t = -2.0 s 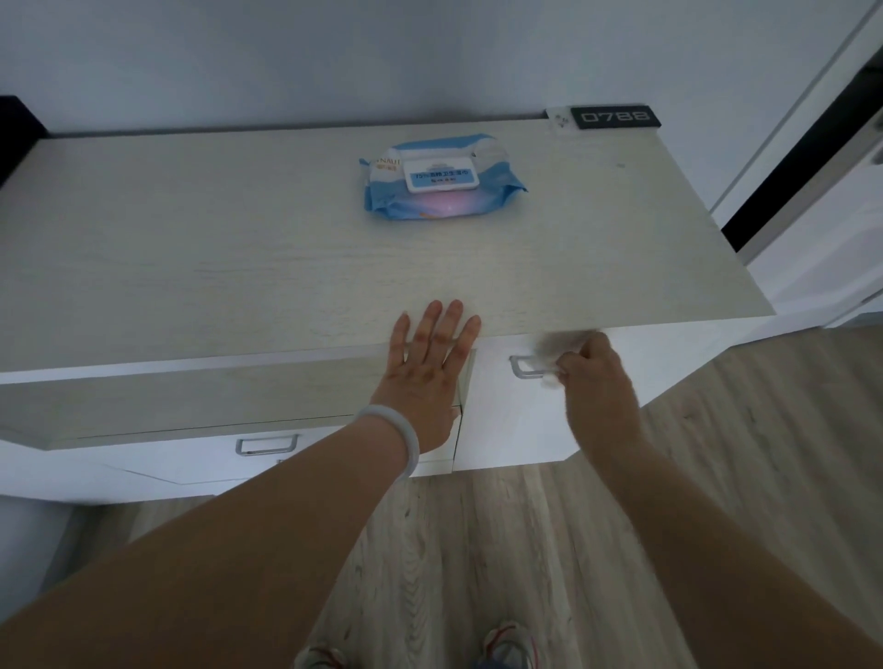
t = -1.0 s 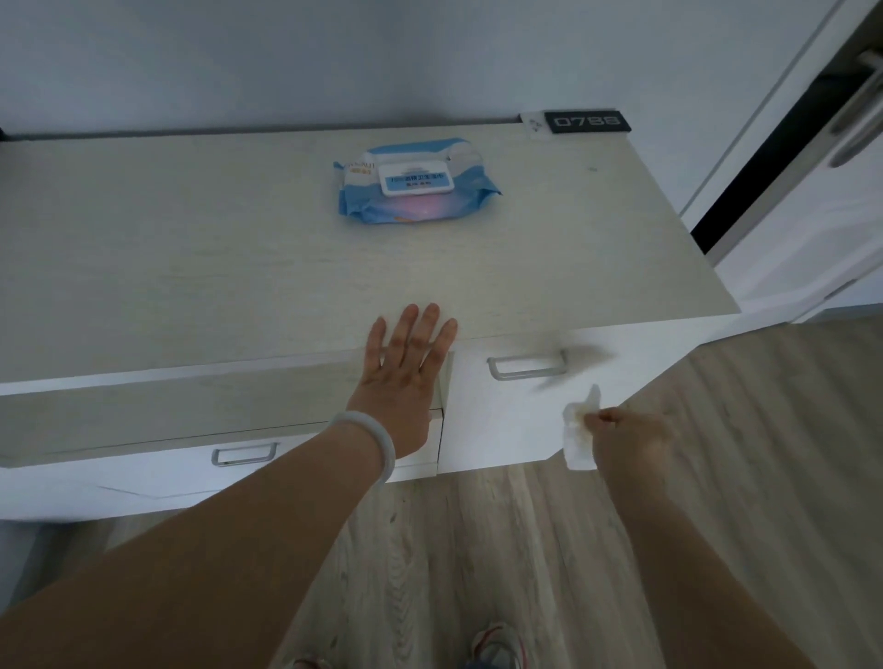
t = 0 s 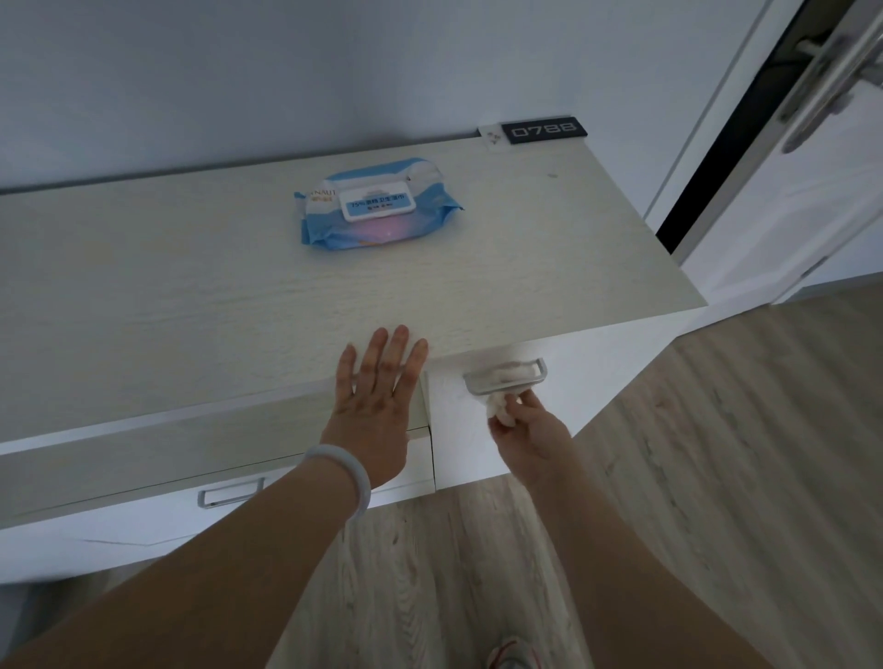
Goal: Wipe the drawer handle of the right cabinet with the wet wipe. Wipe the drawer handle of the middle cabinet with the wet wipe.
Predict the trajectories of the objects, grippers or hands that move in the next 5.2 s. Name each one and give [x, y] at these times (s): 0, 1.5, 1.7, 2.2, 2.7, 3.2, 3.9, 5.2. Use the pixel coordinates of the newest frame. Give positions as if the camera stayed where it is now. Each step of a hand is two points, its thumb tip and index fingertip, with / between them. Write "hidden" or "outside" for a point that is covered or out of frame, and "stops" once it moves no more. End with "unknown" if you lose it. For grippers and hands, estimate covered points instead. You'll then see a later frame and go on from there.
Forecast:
white wet wipe: [502, 393] [512, 386] [488, 392] [543, 378] [524, 376] [497, 384] [451, 399] [248, 499]
left hand: [389, 437]/[414, 345] [381, 428]/[417, 342] [381, 427]/[416, 340] [383, 425]/[417, 340] [381, 425]/[417, 339] [381, 424]/[415, 337] [410, 432]/[414, 341] [156, 508]/[165, 491]
right hand: [500, 404]/[502, 378] [574, 378]/[522, 371] [535, 381]/[486, 376] [545, 385]/[546, 378] [512, 379]/[515, 387] [483, 380]/[489, 387] [438, 401]/[442, 400] [247, 499]/[247, 514]

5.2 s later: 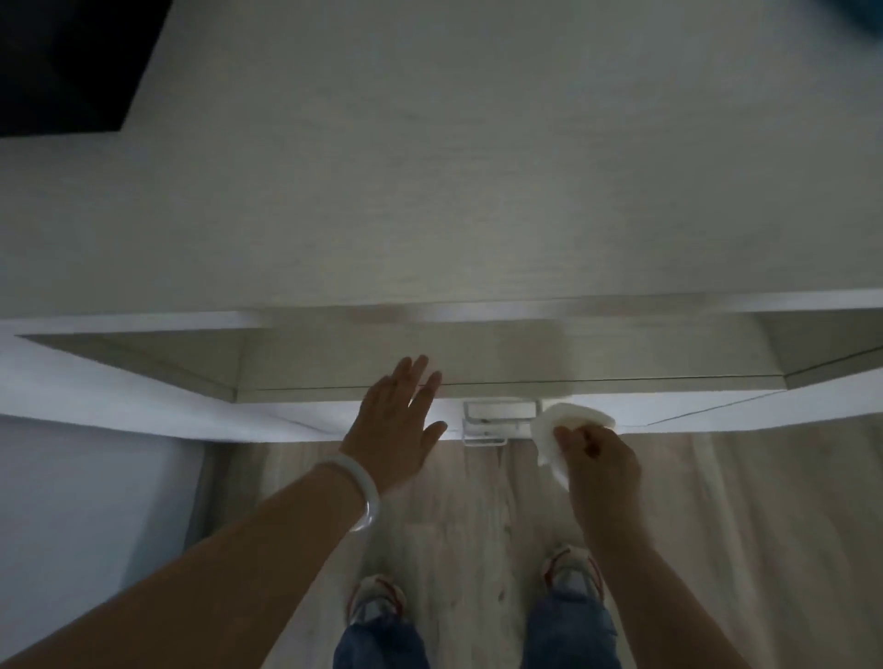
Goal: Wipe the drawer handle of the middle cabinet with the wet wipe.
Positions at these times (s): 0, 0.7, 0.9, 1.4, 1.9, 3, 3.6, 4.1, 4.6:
white wet wipe: [561, 432] [515, 412] [500, 422] [499, 431] [477, 417] [485, 419] [485, 411] [479, 414] [496, 417]
left hand: [443, 419]/[427, 396] [448, 379]/[463, 339] stops
right hand: [562, 432]/[562, 451] [514, 434]/[514, 416] [500, 438]/[502, 415] [501, 427]/[505, 422] [465, 423]/[472, 422] [489, 426]/[491, 419] [480, 427]/[481, 424] [475, 434]/[469, 422] [504, 430]/[497, 421]

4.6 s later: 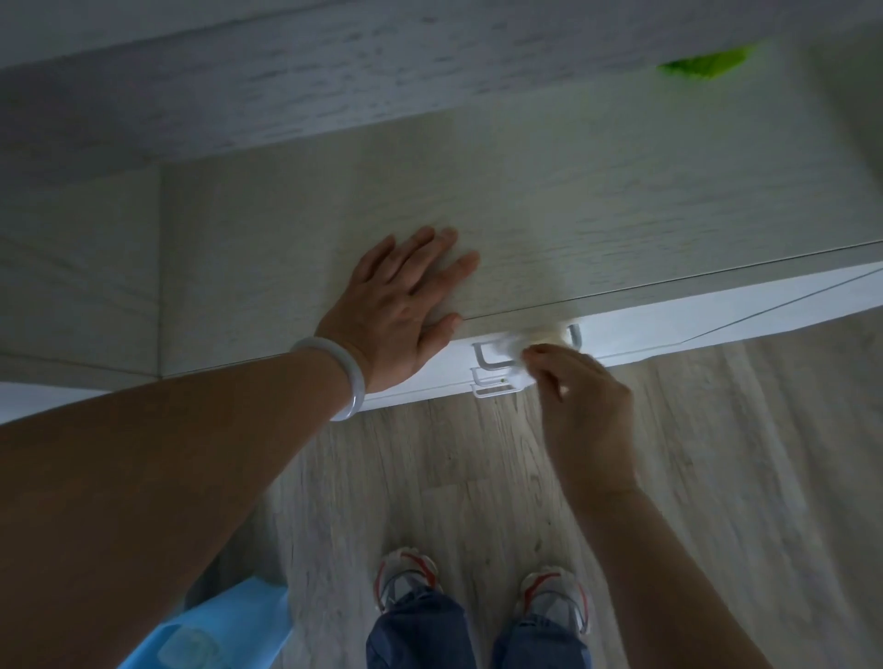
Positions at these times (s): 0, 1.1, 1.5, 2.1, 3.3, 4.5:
white wet wipe: [524, 352] [558, 369] [565, 371] [543, 372] [491, 369] [470, 372]
right hand: [538, 368]/[528, 357] [570, 327]/[581, 340] [588, 341]/[589, 351] [572, 345]/[569, 344] [511, 362]/[508, 357] [477, 370]/[484, 369]

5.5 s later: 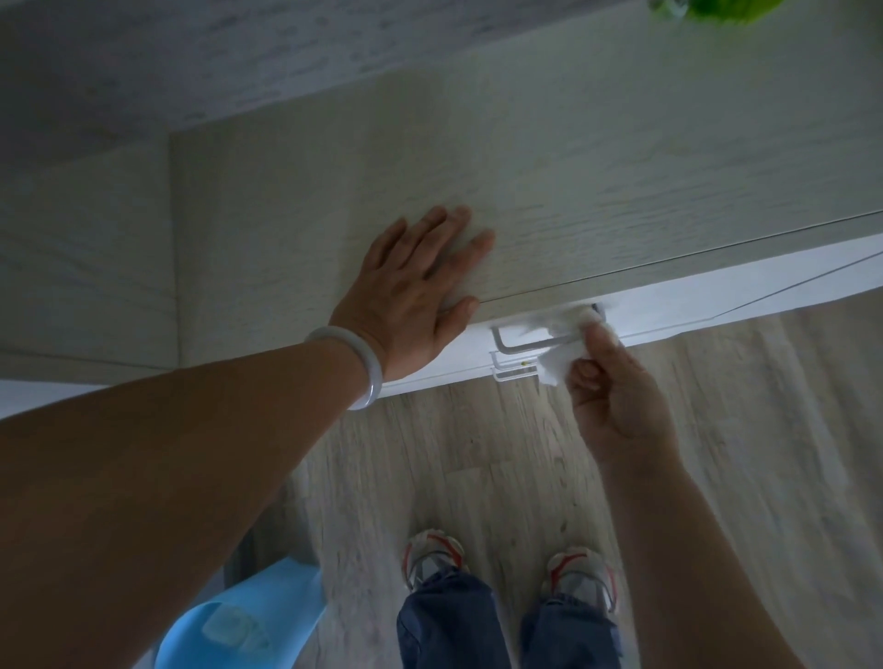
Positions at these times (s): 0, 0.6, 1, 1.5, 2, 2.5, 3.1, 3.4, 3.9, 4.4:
white wet wipe: [567, 348] [581, 352] [583, 357] [515, 360] [484, 370] [466, 371] [493, 365] [572, 357] [574, 362] [579, 339]
right hand: [585, 332]/[581, 322] [591, 321]/[590, 340] [594, 323]/[590, 349] [531, 331]/[525, 346] [499, 340]/[502, 355] [486, 349]/[483, 355] [508, 352]/[509, 349] [598, 331]/[580, 329] [586, 331]/[591, 331] [596, 313]/[598, 324]

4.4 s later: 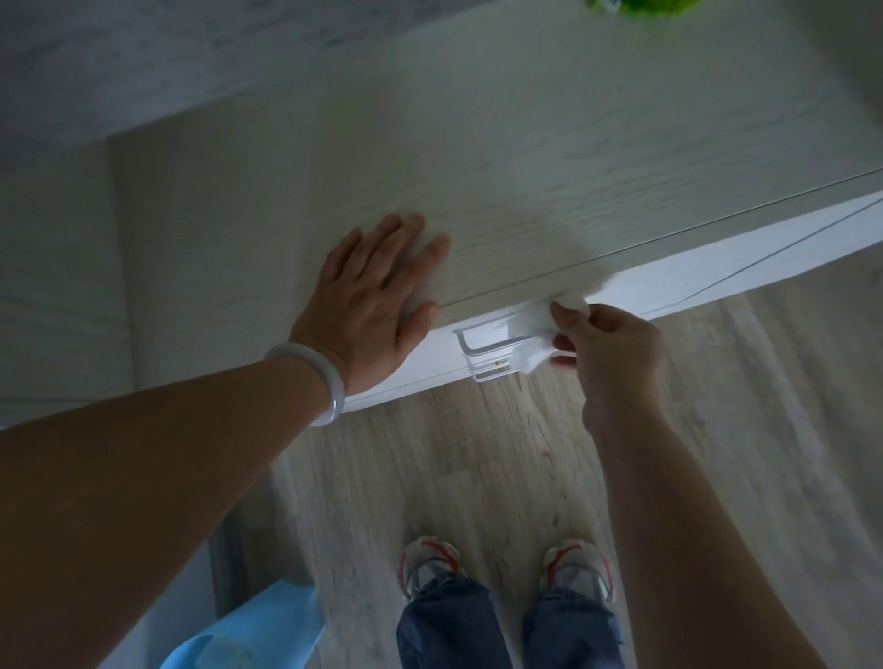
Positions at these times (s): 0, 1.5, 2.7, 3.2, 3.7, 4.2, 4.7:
white wet wipe: [542, 335] [481, 344] [487, 343] [539, 329] [516, 330] [474, 345] [474, 357]
left hand: [426, 297]/[431, 237] [426, 297]/[431, 236] [426, 297]/[431, 236] [427, 297]/[432, 236] [426, 299]/[430, 237] [429, 301]/[425, 251] [420, 343]/[405, 280]
right hand: [557, 307]/[559, 319] [487, 334]/[486, 337] [488, 339]/[493, 337] [550, 303]/[554, 332] [519, 322]/[515, 328] [475, 338]/[472, 341] [470, 355]/[458, 350]

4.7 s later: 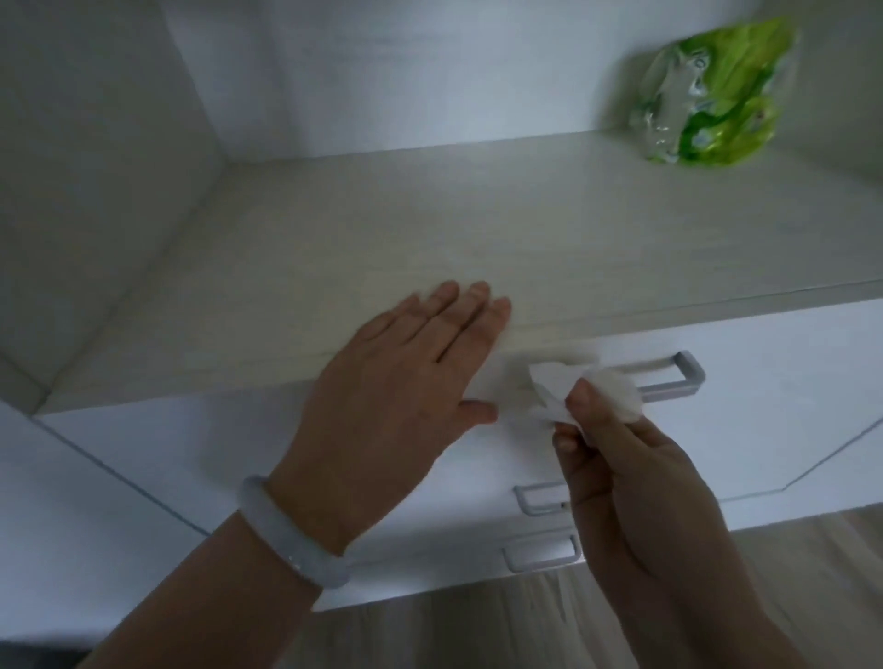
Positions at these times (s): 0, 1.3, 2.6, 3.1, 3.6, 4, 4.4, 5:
white wet wipe: [582, 393] [595, 500] [532, 503] [588, 508] [550, 512] [580, 523] [572, 515] [526, 510]
left hand: [481, 406]/[483, 301] [501, 511]/[479, 442] [486, 505]/[484, 438] [481, 498]/[484, 439] [468, 490]/[480, 438] [451, 495]/[482, 439] [437, 507]/[482, 439] [501, 513]/[482, 439]
right hand: [576, 389]/[556, 381] [610, 538]/[588, 495] [541, 524]/[534, 508] [588, 516]/[576, 491] [556, 511]/[550, 494] [573, 506]/[564, 502] [570, 502]/[564, 500] [538, 530]/[524, 518]

